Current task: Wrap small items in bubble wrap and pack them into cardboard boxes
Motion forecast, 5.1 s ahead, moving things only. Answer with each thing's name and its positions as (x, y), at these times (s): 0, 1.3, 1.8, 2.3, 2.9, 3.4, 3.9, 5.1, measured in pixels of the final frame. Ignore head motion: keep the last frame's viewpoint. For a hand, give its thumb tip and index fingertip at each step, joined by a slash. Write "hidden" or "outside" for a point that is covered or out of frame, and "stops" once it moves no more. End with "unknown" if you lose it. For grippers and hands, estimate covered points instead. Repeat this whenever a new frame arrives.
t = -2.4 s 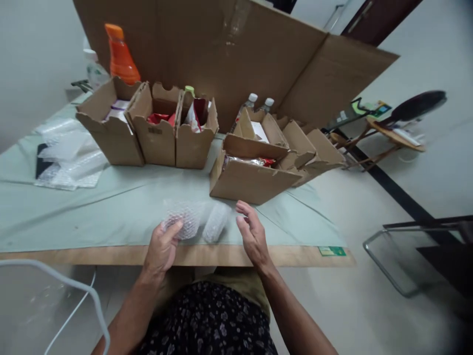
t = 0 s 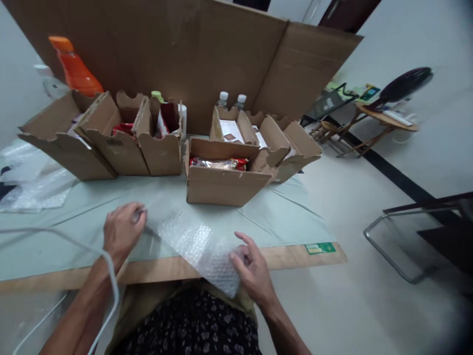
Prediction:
bubble wrap strip: (194, 244) (170, 216) (166, 228) (163, 231) (163, 231) (175, 235) (280, 185) hidden
left hand: (146, 209)/(146, 208) (159, 242)/(151, 219) (157, 248)/(158, 236) (153, 241)/(158, 232) (155, 231)/(152, 221) (172, 244)/(171, 232) (212, 202)/(211, 172) (206, 190)/(196, 172)
right hand: (231, 251)/(231, 234) (183, 247)/(173, 243) (182, 248)/(175, 238) (176, 245)/(170, 232) (173, 245)/(166, 230) (181, 247)/(178, 236) (283, 184)/(288, 168) (259, 194)/(259, 185)

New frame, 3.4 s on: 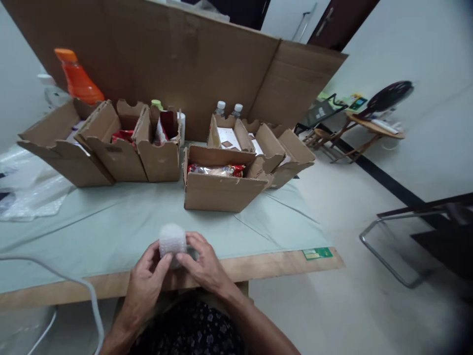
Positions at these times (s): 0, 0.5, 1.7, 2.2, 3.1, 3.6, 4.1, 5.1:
bubble wrap strip: (173, 243) (276, 192) hidden (251, 205) (222, 203) (210, 202) hidden hidden
cardboard box with yellow and red snack packet: (220, 180) (220, 180) (223, 181) (223, 196) (214, 193) (214, 184) (197, 152) (196, 133)
left hand: (170, 252)/(169, 240) (211, 209)/(209, 179) (205, 196)/(194, 179) (182, 216)/(170, 200) (192, 203)/(170, 186) (196, 198)/(190, 183) (187, 194)/(179, 186) (171, 197)/(162, 183)
right hand: (179, 255)/(177, 244) (279, 191)/(283, 176) (257, 200)/(256, 191) (247, 214)/(247, 212) (245, 221)/(241, 191) (224, 216)/(226, 208) (208, 175)/(210, 179) (167, 155)/(163, 140)

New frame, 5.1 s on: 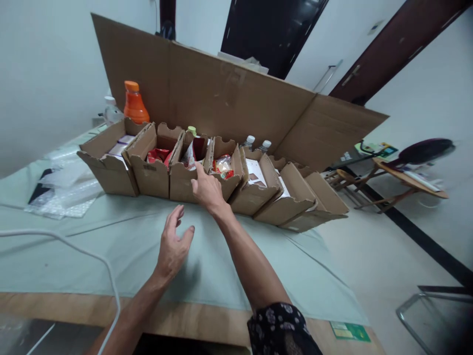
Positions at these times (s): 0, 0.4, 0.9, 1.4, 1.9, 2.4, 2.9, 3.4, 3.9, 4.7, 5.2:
bubble wrap strip: hidden hidden hidden hidden hidden hidden (57, 171) (52, 174) (32, 175) (197, 266) (212, 272)
cardboard box with white and maroon packet: (189, 169) (192, 205) (221, 258) (237, 216) (240, 214) stops
left hand: (191, 225)/(184, 208) (145, 244)/(131, 225) (176, 273)/(173, 251) (205, 232)/(201, 213) (205, 240)/(200, 213) (145, 253)/(153, 240) (152, 261)/(159, 246) (152, 260)/(161, 247) (147, 254)/(150, 238) (155, 259)/(154, 247) (177, 268)/(185, 256)
right hand: (195, 181)/(194, 166) (205, 239)/(198, 239) (254, 317)/(261, 273) (256, 242)/(257, 230) (257, 242)/(257, 233) (189, 253)/(182, 249) (79, 194)/(82, 197) (75, 181)/(78, 184) (49, 166)/(35, 154) (235, 305)/(237, 280) (191, 274)/(185, 258)

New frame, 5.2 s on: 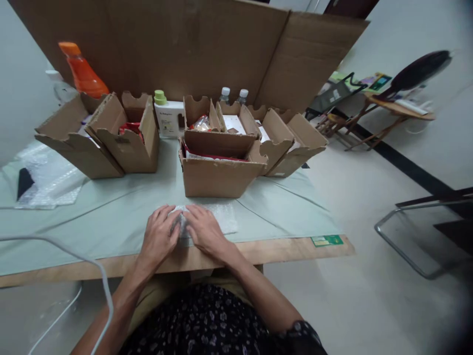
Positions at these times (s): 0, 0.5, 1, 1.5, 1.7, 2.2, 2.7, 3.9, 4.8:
bubble wrap strip: (207, 220) (199, 220) (193, 224) (145, 228) (148, 224) (157, 218) (158, 215) (160, 216) (164, 213)
left hand: (176, 223)/(181, 214) (164, 226)/(165, 217) (157, 228)/(155, 233) (132, 260)/(130, 263) (134, 256)/(135, 260) (141, 251)/(128, 228) (147, 240)/(143, 224) (148, 228)/(147, 218) (146, 219)/(141, 211)
right hand: (189, 226)/(181, 215) (250, 226)/(245, 217) (228, 220)/(227, 220) (167, 189)/(156, 186) (172, 217)/(156, 202) (168, 239)/(162, 228) (171, 245)/(163, 240) (170, 232)/(162, 227) (175, 216)/(168, 211)

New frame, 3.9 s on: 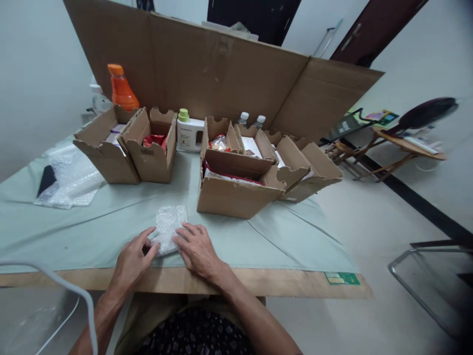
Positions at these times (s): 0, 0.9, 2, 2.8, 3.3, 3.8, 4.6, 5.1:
bubble wrap strip: (170, 229) (175, 227) (236, 166) (229, 170) (236, 169) (233, 185) (173, 199) (157, 185)
cardboard box with white and maroon packet: (236, 186) (236, 186) (236, 186) (236, 186) (236, 186) (238, 196) (180, 212) (166, 189)
left hand: (157, 241)/(156, 229) (157, 231)/(152, 221) (195, 237)/(196, 235) (195, 237)/(197, 234) (195, 228)/(193, 211) (215, 217)/(203, 199) (166, 251)/(144, 227) (182, 245)/(156, 221)
right hand: (178, 247)/(171, 241) (184, 231)/(178, 225) (249, 168)/(247, 172) (242, 174)/(240, 169) (294, 173)/(286, 171) (261, 219)/(260, 208) (215, 218)/(215, 200) (200, 176)/(201, 159)

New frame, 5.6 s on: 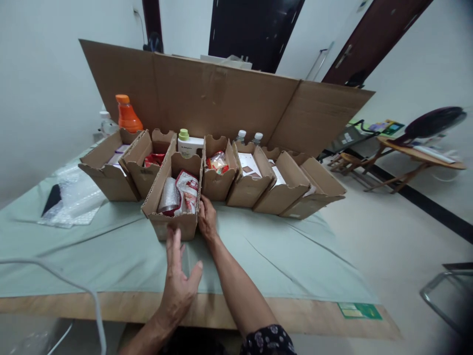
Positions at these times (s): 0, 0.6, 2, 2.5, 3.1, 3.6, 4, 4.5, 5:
bubble wrap strip: (169, 194) (182, 162) stops
bubble wrap sheet: hidden hidden hidden hidden hidden hidden (47, 179) (55, 185) (52, 247)
cardboard box with white and maroon packet: (176, 197) (187, 170) (188, 160) stops
cardboard box with red packets: (151, 162) (151, 162) (191, 251) (210, 210) (209, 206) (219, 201) stops
left hand: (197, 257)/(178, 228) (200, 209)/(188, 186) (136, 277)/(119, 246) (181, 242)/(174, 221) (180, 233)/(179, 226) (179, 235)/(179, 222) (128, 251)/(132, 238) (107, 264)/(112, 252) (81, 257)/(97, 249)
right hand: (201, 201)/(196, 194) (204, 206)/(201, 202) (260, 263)/(257, 237) (234, 240)/(235, 226) (211, 193)/(197, 199) (189, 199)/(191, 202) (124, 245)/(117, 250) (83, 200)/(80, 199) (135, 244)/(140, 234)

